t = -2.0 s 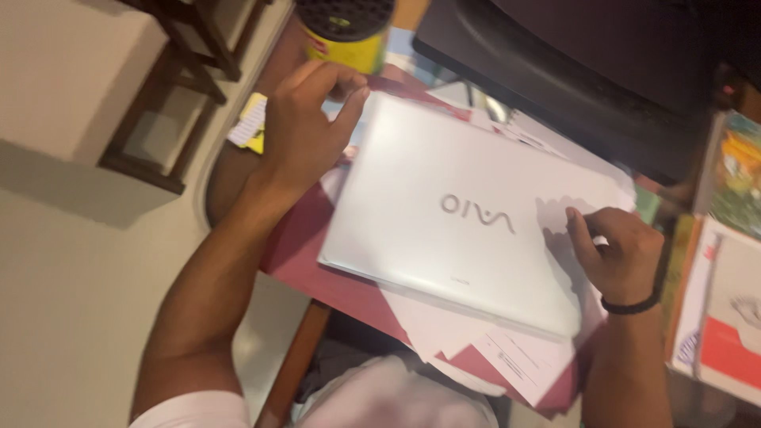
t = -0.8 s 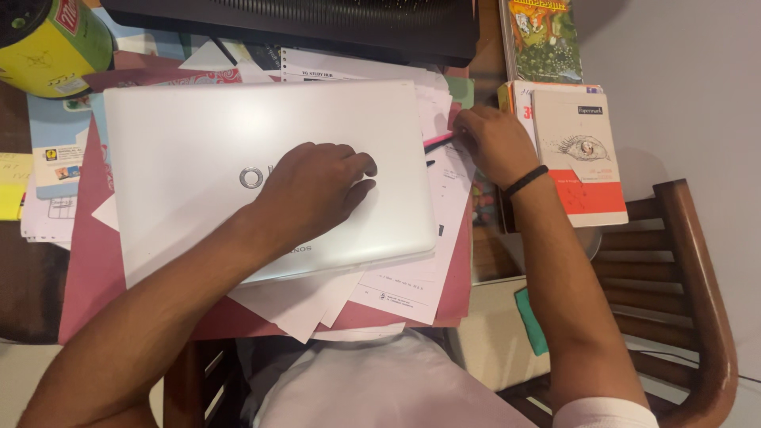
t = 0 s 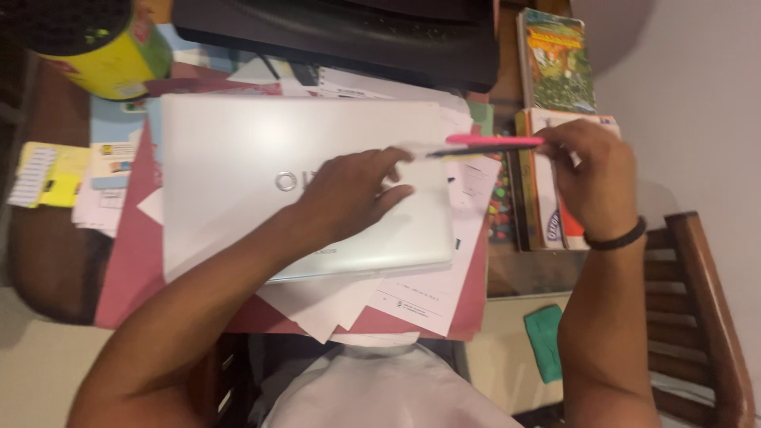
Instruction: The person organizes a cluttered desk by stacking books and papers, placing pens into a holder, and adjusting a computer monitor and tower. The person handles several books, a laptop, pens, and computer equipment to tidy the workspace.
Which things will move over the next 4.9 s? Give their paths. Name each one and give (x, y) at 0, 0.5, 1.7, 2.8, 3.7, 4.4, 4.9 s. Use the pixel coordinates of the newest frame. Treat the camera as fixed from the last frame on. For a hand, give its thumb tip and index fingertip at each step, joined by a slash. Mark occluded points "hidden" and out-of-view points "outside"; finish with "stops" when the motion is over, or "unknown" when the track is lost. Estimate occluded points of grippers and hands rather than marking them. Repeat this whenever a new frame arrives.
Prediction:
pink pen: (493, 140) (375, 148) outside outside stops
black and yellow pen: (482, 151) (357, 161) (356, 159) (371, 157) hidden outside outside
left hand: (408, 191)/(405, 165) (347, 169)/(343, 147) outside (314, 155)/(318, 143) outside outside outside
right hand: (544, 147)/(543, 137) (397, 157)/(393, 148) (383, 167)/(382, 158) (401, 162)/(401, 153) (392, 167)/(389, 162) stops

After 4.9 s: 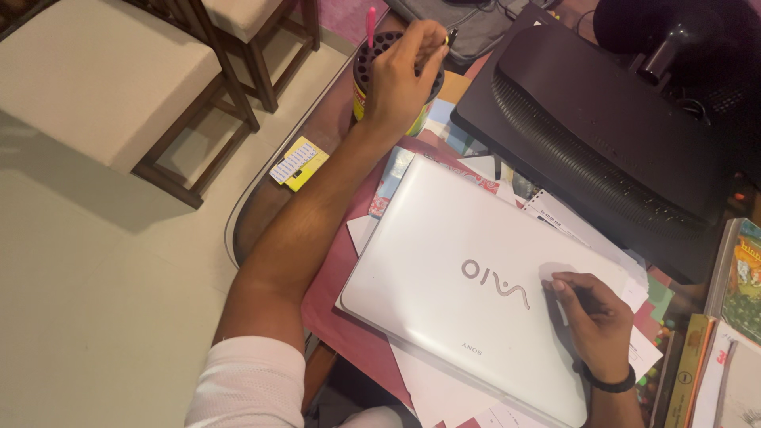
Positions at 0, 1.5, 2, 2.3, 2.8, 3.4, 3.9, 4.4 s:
black and yellow pen: (451, 38) (439, 48) stops
left hand: (445, 45)/(440, 32) (524, 255)/(527, 252) (549, 326)/(547, 325) (547, 307)/(546, 305) (575, 296)/(627, 247) (562, 295)/(608, 251) (573, 269)/(580, 265) (673, 258)/(708, 219)
right hand: (558, 285)/(556, 278) (600, 280)/(602, 272) (651, 275)/(654, 276) (647, 277)/(649, 278) (645, 276)/(647, 277) (646, 277)/(646, 277) (644, 278)/(645, 277) (734, 296)/(751, 293)

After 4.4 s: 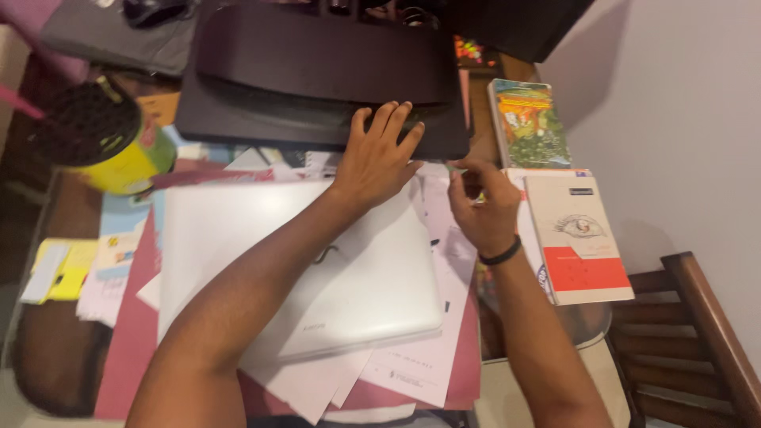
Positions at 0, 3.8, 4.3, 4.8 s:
black and red computer tower: (523, 24) outside outside (532, 7)
right hand: (455, 173)/(460, 164) (540, 71)/(558, 50) (539, 70)/(555, 47) (536, 69)/(544, 51)

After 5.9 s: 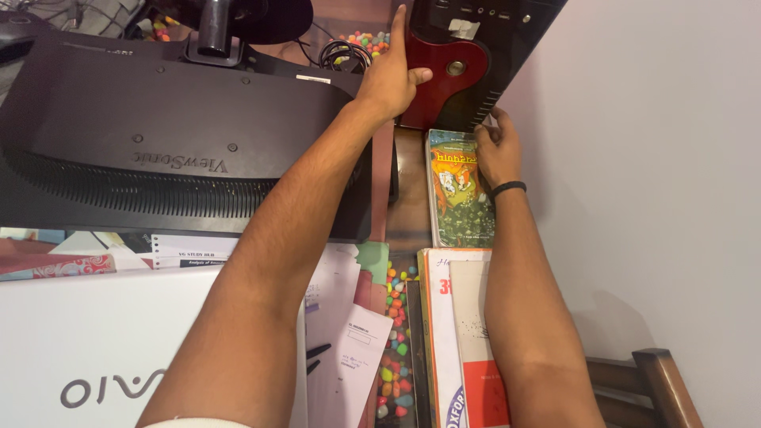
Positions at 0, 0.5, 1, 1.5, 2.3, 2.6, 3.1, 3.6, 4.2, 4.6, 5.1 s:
white VAIO laptop: (125, 371) (125, 371) (125, 371) (125, 371) (125, 371) (125, 371) (163, 371) (186, 340) (234, 340) (217, 343) (217, 343)
black and red computer tower: (473, 53) (475, 52) (456, 71) stops
left hand: (429, 74)/(393, 6) (428, 72)/(393, 2) (432, 96)/(393, 9) (246, 298)/(230, 297) outside outside outside outside outside outside (67, 300)/(68, 288)
right hand: (478, 128)/(488, 107) (479, 127)/(489, 105) (498, 123)/(538, 107) (418, 143)/(454, 194) outside outside outside outside outside outside (201, 241)/(216, 249)

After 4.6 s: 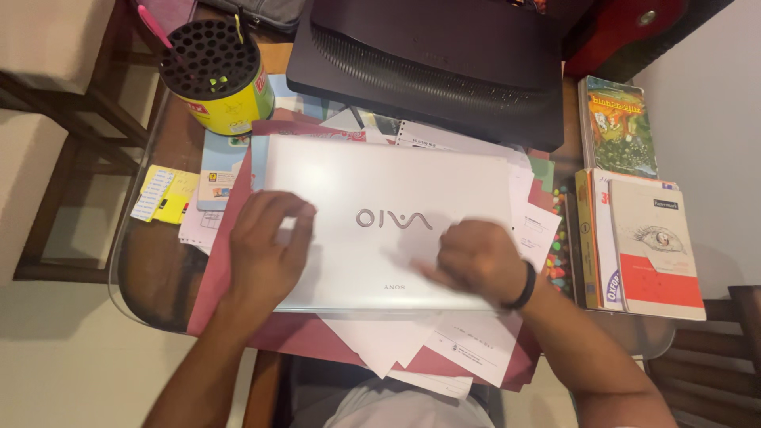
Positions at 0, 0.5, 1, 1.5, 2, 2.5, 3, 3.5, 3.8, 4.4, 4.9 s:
black ViewSonic monitor: (434, 53) (434, 53) (435, 48) (436, 48) (429, 44) (429, 41) outside outside outside outside outside
coiled black cable: outside outside outside outside outside outside outside outside outside (514, 6) (521, 16)
left hand: (309, 211)/(306, 209) (395, 126)/(402, 116) (418, 106)/(430, 87) (415, 110)/(442, 90) (418, 110)/(443, 90) (412, 101)/(444, 75) (443, 15)/outside outside outside outside outside
right hand: (421, 259)/(455, 267) (484, 103)/(492, 112) (496, 111)/(499, 114) (607, 100)/(602, 104) (583, 101)/(578, 102) (600, 91)/(589, 86) (637, 71)/(642, 50) (524, 25)/(529, 12) (486, 8)/outside outside (478, 11)/(480, 10)

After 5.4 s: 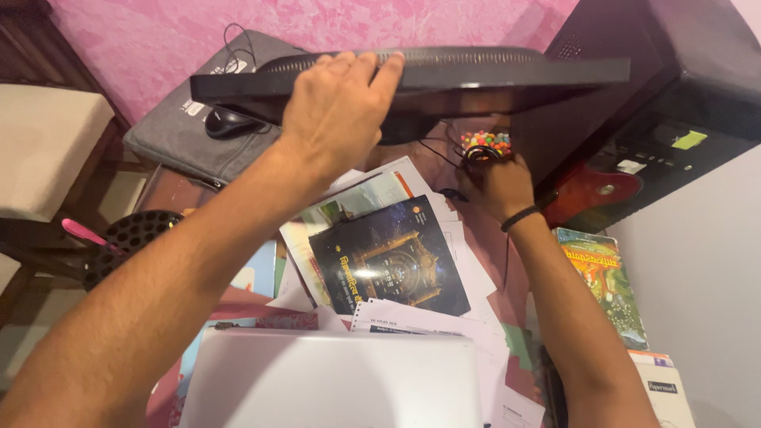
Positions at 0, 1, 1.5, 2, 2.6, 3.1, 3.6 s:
black ViewSonic monitor: (410, 81) (400, 79) (390, 73) (394, 78) (398, 72) (401, 74) (412, 80)
coiled black cable: (482, 159) (482, 162) (476, 162) (464, 150) (465, 157) (457, 153) (444, 161)
left hand: (369, 111)/(393, 55) (359, 102)/(379, 52) (342, 86)/(362, 44) (358, 91)/(376, 52) (359, 81)/(382, 35) (361, 84)/(383, 44) (386, 83)/(403, 45)
right hand: (463, 178)/(474, 179) (429, 160)/(426, 137) (419, 152)/(426, 134) (436, 164)/(457, 147) (426, 186)/(422, 164) (434, 154)/(452, 142) (416, 172)/(418, 162)

